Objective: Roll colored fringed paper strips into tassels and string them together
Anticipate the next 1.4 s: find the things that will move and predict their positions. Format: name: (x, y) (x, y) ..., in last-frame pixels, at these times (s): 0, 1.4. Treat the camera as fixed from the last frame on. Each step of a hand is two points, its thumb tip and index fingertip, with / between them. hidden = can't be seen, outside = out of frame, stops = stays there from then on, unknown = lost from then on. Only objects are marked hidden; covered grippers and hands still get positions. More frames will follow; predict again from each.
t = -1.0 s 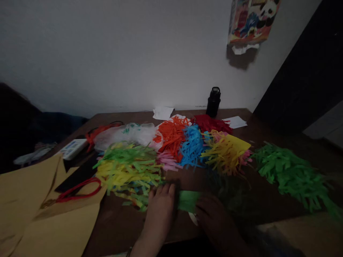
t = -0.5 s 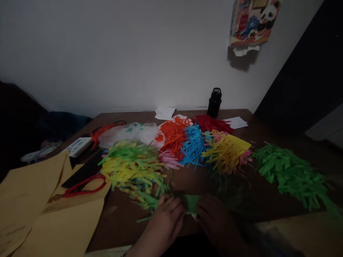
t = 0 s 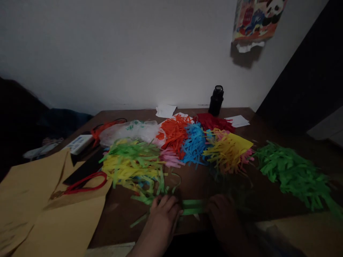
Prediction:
green fringed paper tassel: (193, 207) (194, 223)
left hand: (178, 209)/(182, 213) (178, 218)/(184, 219)
right hand: (212, 206)/(207, 212) (209, 214)/(207, 218)

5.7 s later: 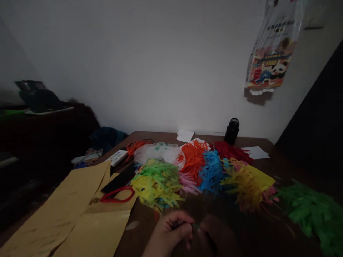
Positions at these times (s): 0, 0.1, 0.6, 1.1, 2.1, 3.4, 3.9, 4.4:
green fringed paper tassel: (195, 227) (196, 232) (201, 249) (202, 254) (197, 253) hidden hidden hidden
left hand: (191, 226)/(192, 224) (192, 232)/(193, 231) (197, 246)/(201, 253) (197, 255)/outside (181, 242)/(184, 249) unknown

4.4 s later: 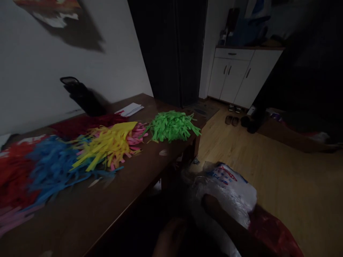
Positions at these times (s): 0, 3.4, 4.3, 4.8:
white ribbon string: hidden (152, 227) outside hidden
left hand: (186, 228)/(188, 223) (194, 221)/(194, 231) outside unknown

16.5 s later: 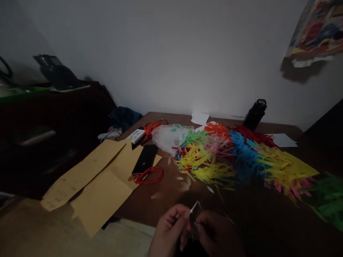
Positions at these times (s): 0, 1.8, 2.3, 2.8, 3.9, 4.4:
green fringed paper tassel: (195, 136) (195, 136) (214, 165) (197, 212) (200, 222) (201, 212)
left hand: (191, 210)/(191, 221) (187, 146)/(188, 144) (204, 178)/(209, 179) (197, 199)/(199, 203) (204, 216)/(204, 212) (204, 225)/(208, 223)

